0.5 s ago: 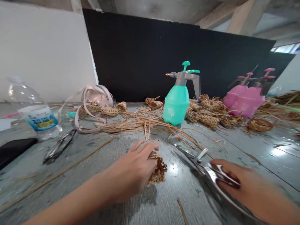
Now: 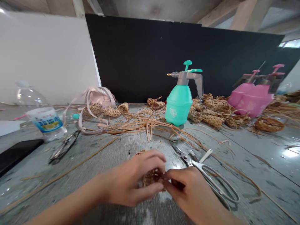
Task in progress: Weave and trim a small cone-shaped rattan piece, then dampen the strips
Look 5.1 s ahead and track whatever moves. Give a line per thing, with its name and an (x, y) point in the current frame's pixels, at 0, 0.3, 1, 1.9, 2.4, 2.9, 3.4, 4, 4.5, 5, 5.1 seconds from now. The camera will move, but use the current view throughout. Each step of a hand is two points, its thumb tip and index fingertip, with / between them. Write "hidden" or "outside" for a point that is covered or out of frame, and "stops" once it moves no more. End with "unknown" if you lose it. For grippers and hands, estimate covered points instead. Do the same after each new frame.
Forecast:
small woven rattan cone: (151, 176) (147, 173) (143, 174) (142, 163) (145, 175) (142, 162) (150, 162) (147, 163) (152, 156) (155, 165) (158, 162)
left hand: (159, 190)/(165, 177) (136, 182)/(159, 166) (134, 185)/(156, 172) (145, 167)/(153, 147) (147, 155)/(146, 165) (142, 149)/(144, 158) (145, 154)/(144, 159) (140, 160)/(144, 159) (150, 154)/(144, 151) (150, 164)/(155, 157) (152, 171)/(157, 152)
right hand: (164, 180)/(164, 193) (184, 156)/(177, 149) (143, 193)/(139, 189) (156, 155)/(152, 167) (149, 155)/(149, 162) (201, 176)/(194, 164) (179, 172)/(170, 169) (155, 172)/(144, 177) (158, 156)/(156, 168) (173, 164)/(160, 164) (173, 157)/(162, 160)

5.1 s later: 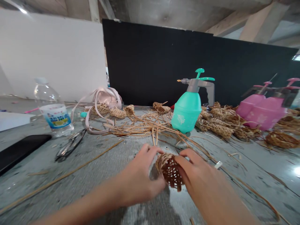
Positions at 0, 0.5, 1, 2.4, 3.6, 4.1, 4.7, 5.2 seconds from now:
small woven rattan cone: (169, 170) (171, 180) (177, 188) (162, 166) (151, 159) (151, 158) (152, 157) (151, 154)
large steel scissors: (229, 190) (229, 190) (229, 190) (229, 190) hidden hidden (192, 191) (173, 175)
left hand: (162, 179)/(168, 160) (171, 206)/(168, 164) (173, 207)/(173, 170) (156, 185)/(161, 188) (141, 157)/(142, 168) (141, 158)/(142, 168) (144, 159)/(144, 166) (147, 156)/(144, 162)

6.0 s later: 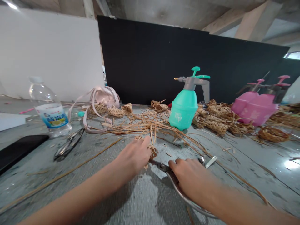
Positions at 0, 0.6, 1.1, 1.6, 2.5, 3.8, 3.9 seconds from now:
small woven rattan cone: (151, 152) (153, 158) (162, 170) (162, 169) (165, 171) (167, 168) (162, 161)
large steel scissors: (168, 171) (199, 169) (201, 171) stops
left hand: (145, 155)/(144, 160) (139, 154)/(142, 162) (155, 172)/(155, 177) (146, 164)/(150, 172) (151, 173)/(155, 178) (157, 167)/(161, 171) (151, 162)/(157, 164)
right hand: (182, 172)/(174, 173) (213, 179)/(202, 176) (171, 174)/(168, 186) (192, 165)/(184, 162) (173, 179)/(159, 180) (206, 177)/(199, 168) (211, 181)/(205, 171)

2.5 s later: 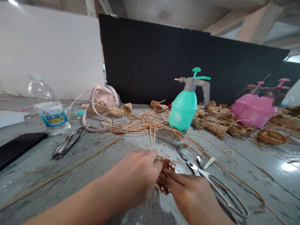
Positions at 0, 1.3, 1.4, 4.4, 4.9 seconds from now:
small woven rattan cone: (163, 172) (166, 169) (161, 162) (158, 164) (161, 165)
large steel scissors: (202, 174) (202, 174) (202, 174) (213, 176) (209, 175)
left hand: (150, 173)/(154, 178) (156, 167)/(160, 171) (149, 162)/(156, 165) (153, 162)/(152, 169) (159, 163)/(159, 171)
right hand: (171, 180)/(158, 180) (205, 178)/(198, 170) (210, 182)/(204, 172) (226, 185)/(219, 182) (157, 168)/(156, 174)

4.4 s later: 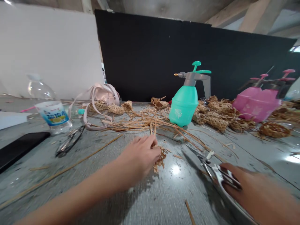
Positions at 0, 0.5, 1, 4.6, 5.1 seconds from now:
small woven rattan cone: (158, 159) (161, 160) (150, 162) (157, 160) (154, 155)
large steel scissors: (213, 170) (208, 168) (208, 168) (208, 166) (198, 167)
left hand: (153, 157)/(152, 164) (159, 158)/(159, 166) (141, 162)/(160, 152) (162, 175)/(163, 146) (157, 179)/(153, 146)
right hand: (226, 179)/(219, 176) (157, 163)/(156, 169) (195, 144)/(189, 135) (217, 176)/(209, 166) unknown

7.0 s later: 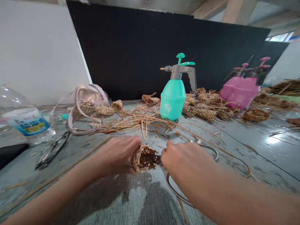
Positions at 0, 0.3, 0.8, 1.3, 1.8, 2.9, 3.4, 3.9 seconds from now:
small woven rattan cone: (143, 159) (142, 157) (142, 157) (140, 161) (138, 160) (138, 158) (138, 156) (142, 165)
large steel scissors: (163, 161) (164, 163) (165, 166) (159, 174) (154, 166) hidden hidden (188, 160)
left hand: (130, 163)/(138, 153) (137, 165)/(138, 152) (132, 159)/(144, 158) (132, 163)/(135, 166) (130, 153)/(132, 160) (131, 150)/(132, 158) (129, 151)/(132, 160) (140, 167)/(142, 177)

